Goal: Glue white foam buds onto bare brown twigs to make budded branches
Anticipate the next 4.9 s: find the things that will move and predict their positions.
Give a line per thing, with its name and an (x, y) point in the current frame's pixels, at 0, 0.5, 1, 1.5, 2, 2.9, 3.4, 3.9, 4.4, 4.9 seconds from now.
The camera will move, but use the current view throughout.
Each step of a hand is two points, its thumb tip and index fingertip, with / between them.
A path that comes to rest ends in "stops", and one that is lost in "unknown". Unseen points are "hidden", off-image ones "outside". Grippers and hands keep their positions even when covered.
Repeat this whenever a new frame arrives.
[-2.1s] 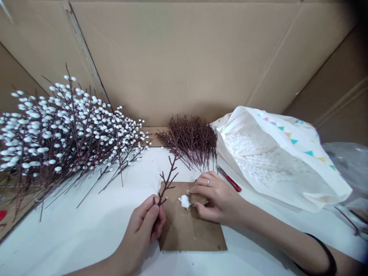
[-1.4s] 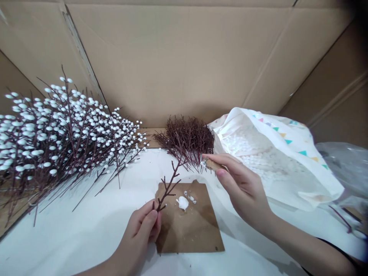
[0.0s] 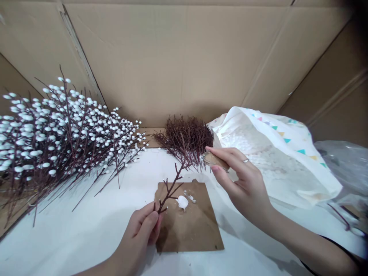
brown branching twig: (171, 189) (175, 193) (175, 193) (168, 187) (167, 185) (170, 187) (172, 188) (171, 189) (170, 197) (172, 203)
small cardboard glue applicator: (215, 161) (214, 165) (213, 167) (213, 170) (196, 197) (212, 146) (203, 141) (211, 145) (216, 186) (214, 195)
left hand: (160, 206)/(156, 231) (163, 209)/(157, 233) (163, 210)/(157, 233) (161, 204)/(155, 227) (157, 201)/(161, 221) (161, 205)/(160, 226) (162, 206)/(158, 228) (161, 204)/(157, 226) (139, 207)/(142, 214) (139, 210)/(140, 220)
right hand: (212, 165)/(205, 152) (212, 169)/(203, 154) (212, 172)/(201, 154) (212, 174)/(203, 158) (193, 199)/(186, 192) (210, 148)/(200, 142) (202, 143)/(193, 135) (212, 146)/(200, 138) (216, 191)/(208, 176) (212, 199)/(205, 183)

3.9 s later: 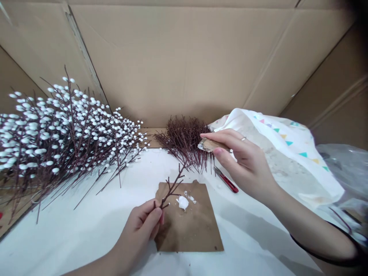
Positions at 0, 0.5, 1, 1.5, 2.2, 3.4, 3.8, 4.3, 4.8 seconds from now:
brown branching twig: (172, 189) (171, 197) (172, 203) (173, 202) (169, 199) (167, 191) (170, 195) stops
small cardboard glue applicator: (213, 146) (217, 187) (215, 195) (215, 197) (213, 201) (213, 184) (211, 194) (208, 194) (206, 195)
left hand: (162, 204)/(158, 225) (140, 206)/(143, 213) (141, 208)/(141, 219) (141, 208)/(141, 218) (140, 203)/(139, 216) (139, 200)/(138, 213) (140, 202)/(140, 213) stops
right hand: (214, 147)/(202, 139) (217, 192)/(209, 176) (213, 200)/(206, 184) (213, 202)/(206, 185) (214, 206)/(206, 188) (212, 187)/(204, 177) (209, 198)/(204, 181) (206, 198)/(201, 179) (204, 198)/(198, 180)

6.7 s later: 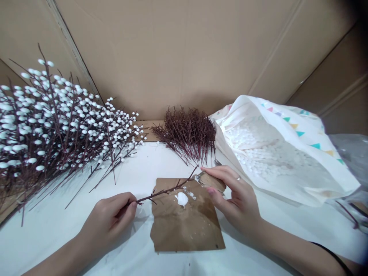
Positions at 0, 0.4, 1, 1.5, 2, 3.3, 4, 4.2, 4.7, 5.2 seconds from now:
brown branching twig: (167, 191) (167, 191) (167, 192) (165, 191) (168, 192) (162, 185) (162, 184) (162, 185) (160, 180) (179, 183)
small cardboard glue applicator: (210, 182) (212, 182) (211, 185) (219, 184) (208, 193) (200, 187) (191, 186) stops
left hand: (134, 204)/(133, 213) (134, 204)/(133, 214) (134, 203)/(134, 214) (134, 203)/(134, 214) (136, 203)/(135, 213) (132, 199)/(132, 204) (133, 199)/(133, 204) (133, 199)/(132, 205) (144, 201)/(142, 212) (173, 203)/(166, 214)
right hand: (207, 186)/(202, 171) (207, 187)/(202, 171) (206, 188)/(202, 172) (213, 188)/(211, 170) (204, 194)/(202, 182) (202, 189)/(194, 182) (196, 186)/(183, 181) (197, 186)/(182, 180) (256, 166)/(254, 168) (260, 175)/(261, 184)

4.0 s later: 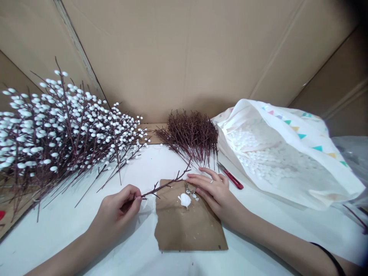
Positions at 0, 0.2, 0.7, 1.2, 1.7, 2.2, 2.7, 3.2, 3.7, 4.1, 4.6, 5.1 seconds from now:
brown branching twig: (166, 185) (166, 185) (165, 180) (183, 183) (177, 181) (182, 182) stops
white foam bud: hidden hidden hidden hidden hidden (196, 202) (189, 208) (186, 206) (186, 206) (185, 206) (186, 203) (186, 203)
left hand: (139, 198)/(138, 203) (138, 199)/(138, 204) (150, 199)/(148, 210) (177, 202)/(171, 212) (178, 196)/(168, 209) (183, 200)/(171, 211) (185, 200)/(172, 210) (185, 200)/(174, 212) (182, 201)/(173, 213) (182, 200)/(173, 214) (182, 200)/(173, 211) (174, 192)/(172, 203)
right hand: (199, 187)/(186, 182) (200, 187)/(185, 181) (258, 168)/(257, 170) (263, 177)/(264, 186) (239, 180)/(237, 184) (194, 202)/(193, 205) (188, 207)/(188, 210) (184, 207)/(187, 209) (184, 206)/(185, 208) (183, 206)/(184, 209) (190, 207)/(188, 199) (256, 172)/(258, 177)

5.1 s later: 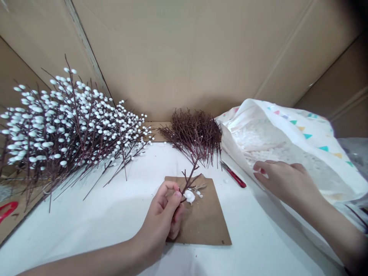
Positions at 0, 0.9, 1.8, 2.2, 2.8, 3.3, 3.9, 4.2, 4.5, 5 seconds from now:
brown branching twig: (189, 180) (218, 191) (228, 196) (237, 204) (248, 215) (243, 209) (213, 194) (196, 185) (193, 183) (187, 179)
white foam bud: (192, 198) (190, 225) (188, 222) (190, 226) (193, 230) (190, 226) (199, 217) (188, 217) (188, 217) (184, 214)
white foam bud: hidden (201, 200) (199, 210) (200, 215) (203, 222) (200, 218) (192, 200) (176, 202) (174, 204) (170, 204)
left hand: (181, 187)/(178, 197) (196, 210)/(185, 217) (193, 223)/(189, 222) (199, 223)/(193, 226) (203, 229)/(196, 229) (203, 225)/(193, 227) (190, 202)/(192, 207) (190, 202)/(186, 211) (192, 206)/(186, 213) (189, 198)/(179, 207)
right hand: (260, 171)/(261, 176) (200, 201)/(200, 201) (194, 209)/(197, 212) (194, 212)/(196, 218) (202, 221)/(199, 223) (200, 220)/(197, 217) (236, 168)/(234, 166) (260, 169)/(261, 173) (262, 174)/(267, 182) (232, 184)/(234, 187)

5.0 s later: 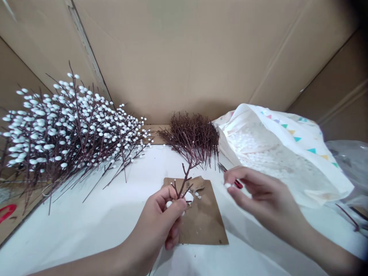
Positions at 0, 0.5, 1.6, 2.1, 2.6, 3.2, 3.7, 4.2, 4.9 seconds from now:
brown branching twig: (185, 180) (187, 182) (185, 180) (186, 180) (186, 180) (189, 181) (192, 182) (191, 184) (197, 189)
white foam bud: (169, 204) (171, 207) (170, 206) (171, 208) (171, 206) (173, 205) (176, 206) (175, 208) (177, 201)
white foam bud: (228, 186) (198, 202) (192, 199) (192, 199) (191, 198) (195, 200) (196, 201) (194, 202) (196, 209)
left hand: (187, 198)/(178, 207) (193, 201)/(180, 207) (192, 199)/(185, 207) (191, 198)/(185, 208) (190, 197)/(185, 207) (194, 197)/(185, 204) (197, 201)/(192, 210) (195, 201)/(191, 211) (187, 198)/(193, 211)
right hand: (228, 184)/(230, 187) (198, 203)/(197, 204) (193, 200)/(191, 205) (192, 199)/(190, 204) (191, 199)/(189, 208) (199, 200)/(194, 198) (199, 205)/(194, 204) (194, 203)/(192, 204) (262, 175)/(260, 174)

